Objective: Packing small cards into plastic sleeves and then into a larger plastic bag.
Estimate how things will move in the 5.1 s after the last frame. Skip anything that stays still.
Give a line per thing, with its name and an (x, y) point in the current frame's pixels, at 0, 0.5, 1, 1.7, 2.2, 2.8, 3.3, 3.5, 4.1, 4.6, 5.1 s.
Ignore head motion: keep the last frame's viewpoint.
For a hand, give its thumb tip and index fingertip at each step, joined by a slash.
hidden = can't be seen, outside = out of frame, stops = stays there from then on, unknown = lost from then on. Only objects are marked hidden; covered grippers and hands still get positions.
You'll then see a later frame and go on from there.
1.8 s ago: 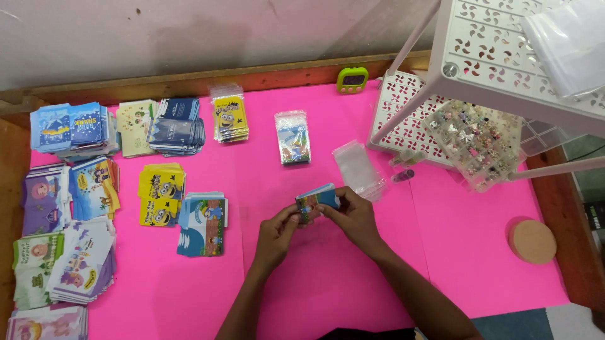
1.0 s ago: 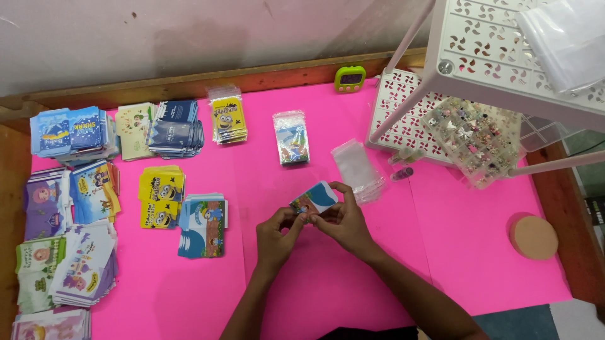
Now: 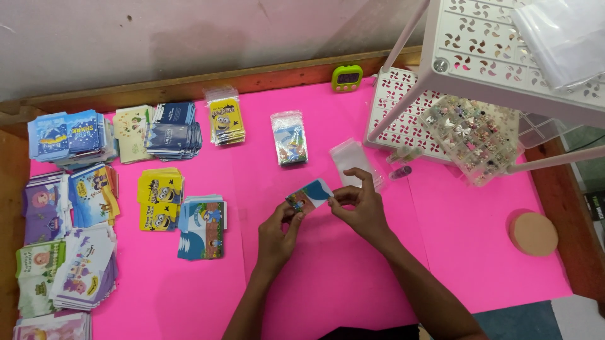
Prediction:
blue cartoon card: (309, 197) (316, 232) (311, 235) (298, 231) (311, 209) (310, 204) (315, 232) (314, 234) (317, 226) (305, 233) (302, 238)
left hand: (299, 212)/(297, 204) (295, 218)/(302, 219) (305, 215)/(303, 216) (283, 211)/(284, 212) (305, 220)/(303, 214) (302, 212)/(298, 204) (306, 223)/(309, 225) (303, 221)/(304, 225) (303, 218)/(303, 217) (303, 214)/(302, 215) (297, 215)/(298, 217)
right hand: (331, 202)/(346, 174) (323, 203)/(315, 205) (314, 225)/(311, 223) (318, 225)/(322, 230) (314, 218)/(317, 214) (314, 218)/(320, 200) (319, 210)/(318, 195) (313, 219)/(312, 212) (319, 207)/(317, 210) (316, 220)/(315, 217) (318, 222)/(320, 227)

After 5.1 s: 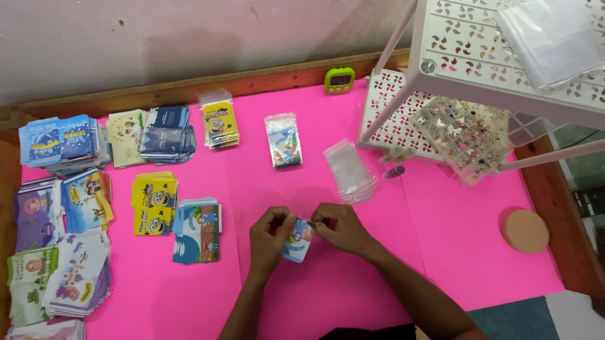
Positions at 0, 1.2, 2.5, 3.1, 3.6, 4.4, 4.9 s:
blue cartoon card: (298, 239) (312, 245) (302, 229) (306, 235) (297, 227) (306, 215) (309, 206)
clear plastic sleeve: (349, 169) (349, 169) (345, 169) (288, 207) (259, 209) (257, 203) (258, 204)
left hand: (293, 215)/(294, 218) (304, 219)/(304, 223) (289, 214)/(288, 207) (305, 223)/(304, 207) (264, 207)/(256, 189) (260, 204)/(251, 190) (266, 203)/(260, 191)
right hand: (314, 222)/(316, 227) (307, 223)/(309, 229) (350, 178)/(346, 173) (308, 216)/(301, 212) (295, 239)/(300, 209) (310, 211)/(303, 200) (317, 204)/(314, 195)

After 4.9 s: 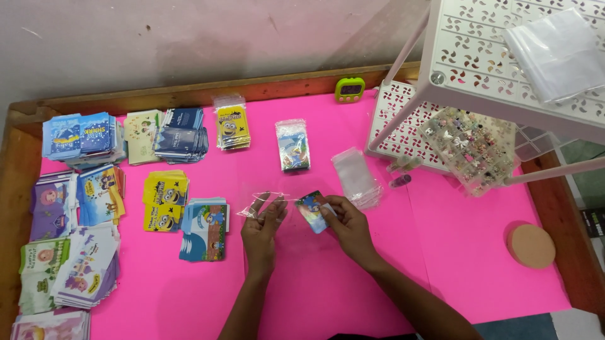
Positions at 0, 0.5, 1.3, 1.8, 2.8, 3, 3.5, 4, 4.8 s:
blue cartoon card: (315, 212) (305, 224) (299, 221) (298, 216) (302, 209) (303, 208) (304, 206) (305, 207) (305, 202)
clear plastic sleeve: (266, 207) (276, 208) (274, 205) (289, 208) (293, 204) (298, 204) (304, 206) stops
left hand: (273, 207)/(268, 195) (282, 210)/(275, 195) (284, 210)/(264, 194) (297, 215)/(279, 195) (289, 212)/(278, 198) (297, 215)/(284, 200) (294, 212)/(294, 211) (299, 214)/(299, 219) (290, 214)/(293, 207)
right hand: (322, 210)/(320, 201) (313, 218)/(310, 209) (310, 224)/(307, 214) (312, 218)/(311, 209) (317, 214)/(315, 207) (317, 215)/(317, 205) (319, 213)/(318, 206) stops

